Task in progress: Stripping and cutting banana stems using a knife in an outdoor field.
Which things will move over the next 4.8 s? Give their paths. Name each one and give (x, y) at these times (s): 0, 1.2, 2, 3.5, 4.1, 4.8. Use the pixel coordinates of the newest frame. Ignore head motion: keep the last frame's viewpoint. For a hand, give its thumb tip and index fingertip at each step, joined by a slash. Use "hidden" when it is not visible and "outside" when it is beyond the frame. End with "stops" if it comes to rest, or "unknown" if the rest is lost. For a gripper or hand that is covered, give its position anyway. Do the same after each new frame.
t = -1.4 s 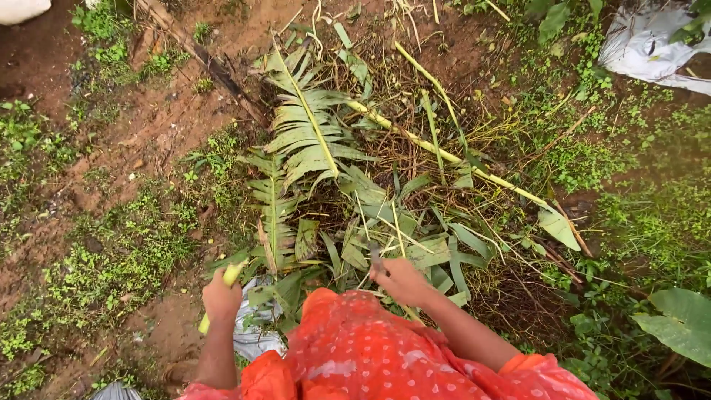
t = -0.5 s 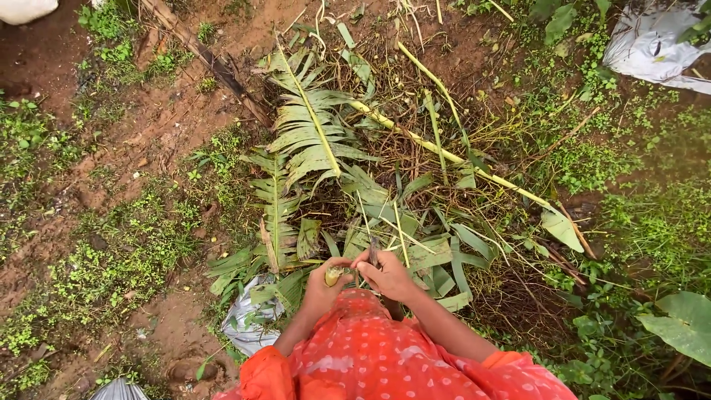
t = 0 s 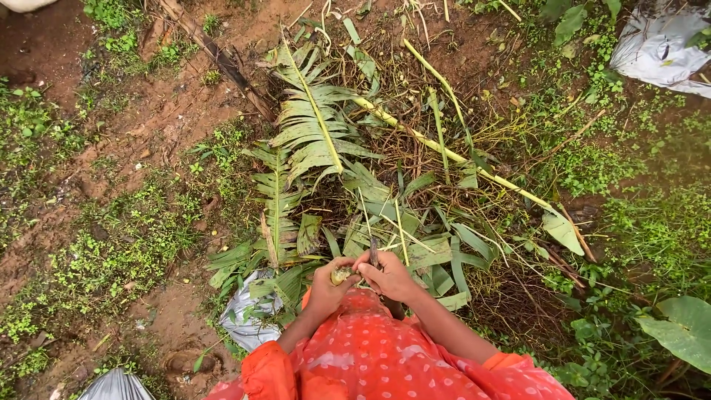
short green banana stem piece: (340, 276) (330, 274) (335, 275) (318, 270) (284, 260) (321, 272)
curved knife with wooden handle: (374, 254) (374, 253) (373, 257) (385, 261) (419, 253) (371, 261)
thin pale banana stem strip: hidden hidden (359, 278) (353, 260) (384, 248) (356, 277)
left hand: (361, 275)/(358, 263) (348, 265)/(345, 261) (353, 269)/(351, 262) (337, 254)/(328, 255) (308, 244)/(296, 243) (339, 256)/(328, 250)
right hand: (360, 265)/(354, 266) (358, 268)/(357, 262) (357, 272)/(357, 268) (366, 255)/(365, 256) (400, 245)/(406, 230) (356, 279)/(355, 272)

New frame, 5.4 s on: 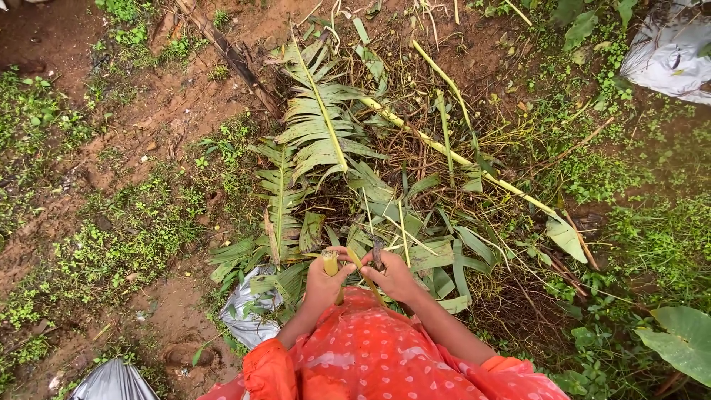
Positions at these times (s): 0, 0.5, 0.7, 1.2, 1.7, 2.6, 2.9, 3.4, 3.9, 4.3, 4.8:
short green banana stem piece: (331, 267) (336, 269) (336, 268) (336, 271) (333, 268) (345, 275) (344, 275) (347, 279) stops
curved knife with wooden handle: (378, 257) (377, 257) (377, 257) (374, 258) (395, 251) (397, 253) (392, 252) (407, 256) (409, 256) (406, 253) (417, 245)
thin pale banana stem strip: (361, 267) (363, 271) (363, 270) (361, 271) (369, 270) (380, 244) (380, 239) (395, 245) (396, 244) (393, 241) (403, 237)
left hand: (356, 266)/(349, 252) (357, 269)/(351, 254) (356, 269)/(351, 252) (354, 268)/(349, 251) (353, 263)/(353, 253) (366, 281)/(365, 272) (365, 277)/(363, 271) (369, 285)/(368, 281) stops
right hand: (361, 268)/(360, 264) (362, 271)/(361, 267) (362, 270)/(360, 267) (360, 270)/(358, 268) (373, 255)/(370, 254) (379, 260)/(375, 243) (371, 255)/(373, 252) (397, 246)/(390, 242) (399, 244)/(393, 241) (395, 242)/(389, 239) (403, 234)/(399, 235)

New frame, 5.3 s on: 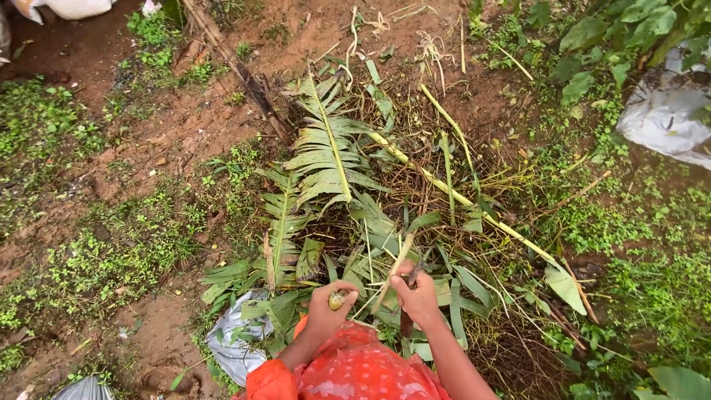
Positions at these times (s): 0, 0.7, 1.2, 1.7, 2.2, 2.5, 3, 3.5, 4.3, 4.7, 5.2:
short green banana stem piece: (337, 300) (339, 300) (343, 302) (341, 301) (321, 307) (303, 297) (247, 288) (310, 293) (331, 310) (345, 302) (341, 306)
curved knife with wooden handle: (412, 280) (377, 295) (374, 301) (393, 301) (421, 299) (437, 296) (466, 308) (399, 289) (397, 290) (390, 287) (387, 287)
thin pale banana stem strip: (394, 270) (346, 287) (353, 297) (355, 298) (347, 311) (336, 290) (291, 278) (335, 289) (386, 250) (388, 240) (386, 243)
left hand: (356, 293)/(359, 291) (359, 297)/(360, 292) (361, 301)/(364, 293) (361, 301)/(362, 296) (335, 285)/(338, 298) (303, 270)/(310, 269) (237, 260)/(244, 259) (317, 268)/(321, 270) (351, 295)/(352, 287) (369, 307)/(364, 283) (363, 304)/(361, 280)
right hand: (391, 278)/(394, 276) (359, 312)/(363, 313) (359, 314)/(349, 290) (378, 300)/(383, 301) (411, 276)/(411, 287) (426, 275)/(427, 286) (470, 279)/(468, 283) (381, 304)/(380, 290) (382, 275)/(383, 271) (377, 274)/(380, 271) (373, 274)/(377, 272)

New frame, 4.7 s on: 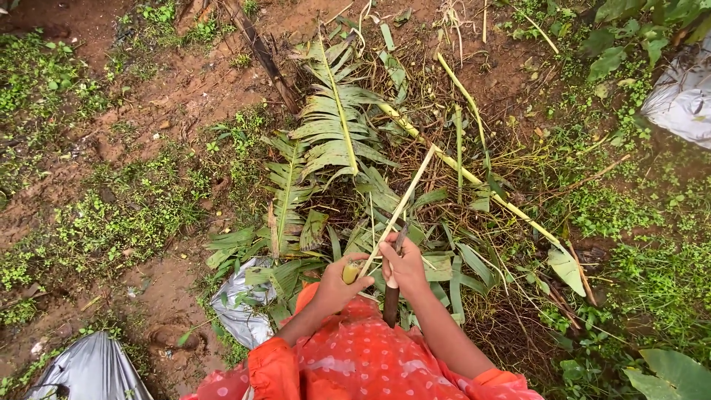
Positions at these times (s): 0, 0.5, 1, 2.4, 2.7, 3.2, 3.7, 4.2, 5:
short green banana stem piece: (350, 273) (346, 277) (322, 277) (327, 272) (320, 269) (336, 261) (330, 260) (332, 277) (324, 259)
curved knife with wooden handle: (396, 260) (393, 260) (399, 238) (435, 191) (534, 187) (444, 239) (425, 244) (376, 249) (364, 256)
thin pale banana stem strip: (397, 213) (395, 216) (363, 183) (413, 197) (391, 192) (400, 200) (413, 200) (385, 198) (350, 226)
left hand: (374, 279)/(370, 255) (368, 275)/(367, 252) (334, 244)/(339, 242) (341, 258)/(359, 231) (337, 263)/(351, 235) (352, 261)/(354, 222) (352, 273)/(365, 222) (345, 284)/(346, 258) (346, 261)/(343, 255)
right hand: (383, 247)/(386, 244) (380, 246)/(384, 245) (390, 260)/(382, 275) (438, 224)/(433, 230) (524, 196)/(497, 200) (461, 232)/(436, 246) (400, 241)/(395, 224) (356, 252)/(349, 250) (349, 266)/(350, 268)

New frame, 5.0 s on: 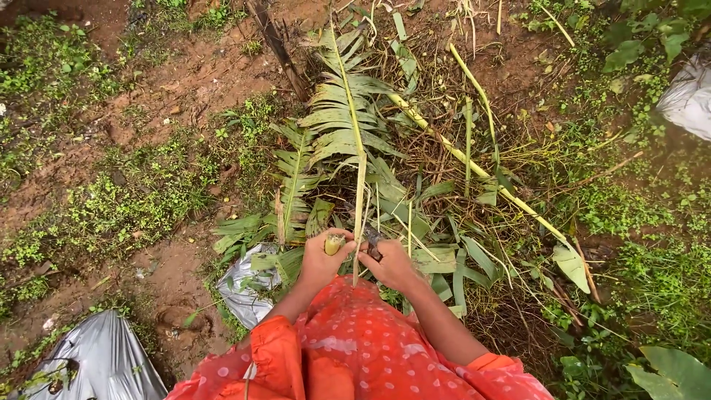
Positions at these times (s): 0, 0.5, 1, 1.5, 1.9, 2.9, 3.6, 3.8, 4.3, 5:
short green banana stem piece: (333, 244) (337, 248) (344, 250) (345, 247) (349, 252) (355, 253) (349, 250) stops
curved knife with wooden handle: (372, 243) (381, 242) (387, 241) (383, 240) (377, 243) (374, 247) (371, 246) stops
thin pale banana stem strip: (360, 213) (363, 216) (370, 221) (362, 222) (367, 222) (367, 229) (362, 229) stops
left hand: (355, 247)/(353, 241) (355, 250)/(355, 245) (361, 253)/(361, 247) (360, 251)/(360, 238) (358, 258)/(359, 237) (364, 262)/(357, 244) (355, 257)/(347, 240) stops
right hand: (358, 252)/(358, 254) (360, 249)/(362, 246) (368, 249)/(368, 247) (367, 248)/(368, 246) (367, 253)/(366, 251) (365, 256)/(371, 264) (360, 254)/(374, 261) (360, 253)/(373, 261) (359, 252)/(374, 263) (361, 255)/(364, 254)

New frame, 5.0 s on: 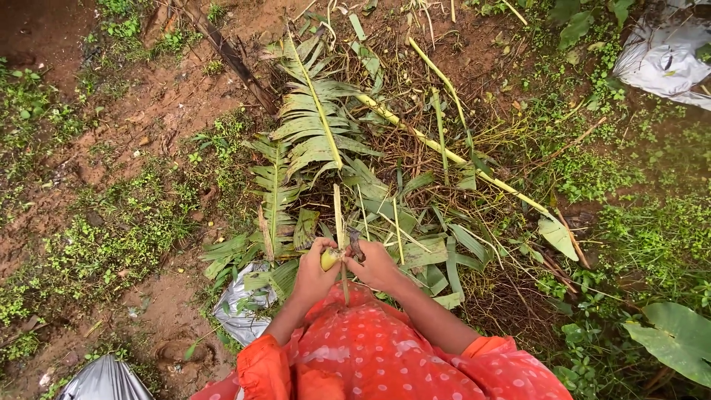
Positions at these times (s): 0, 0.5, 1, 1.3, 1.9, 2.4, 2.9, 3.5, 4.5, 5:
short green banana stem piece: (330, 259) (330, 258) (329, 261) (331, 256) (307, 248) (268, 249) (246, 274) (328, 272) (336, 269) (335, 272)
curved knife with wooden handle: (355, 246) (355, 246) (351, 248) (349, 255) (358, 253) (382, 266) (427, 247) (389, 259) stops
thin pale banana stem strip: (340, 236) (341, 236) (340, 237) (334, 241) (336, 250) (330, 237) (410, 201) (370, 246) stops
left hand: (342, 265)/(338, 249) (340, 264)/(337, 247) (341, 266)/(338, 250) (340, 263)/(335, 249) (317, 252)/(305, 246) (285, 250)/(270, 248) (255, 253)/(244, 253) (350, 271)/(345, 261) (356, 270)/(354, 270) (357, 275)/(357, 273)
right hand: (346, 261)/(348, 260) (346, 262)/(348, 258) (343, 260)/(348, 262) (341, 263)/(347, 268) (354, 261)/(349, 264) (372, 250)/(367, 253) (419, 225)/(413, 232) (373, 243)/(373, 251) stops

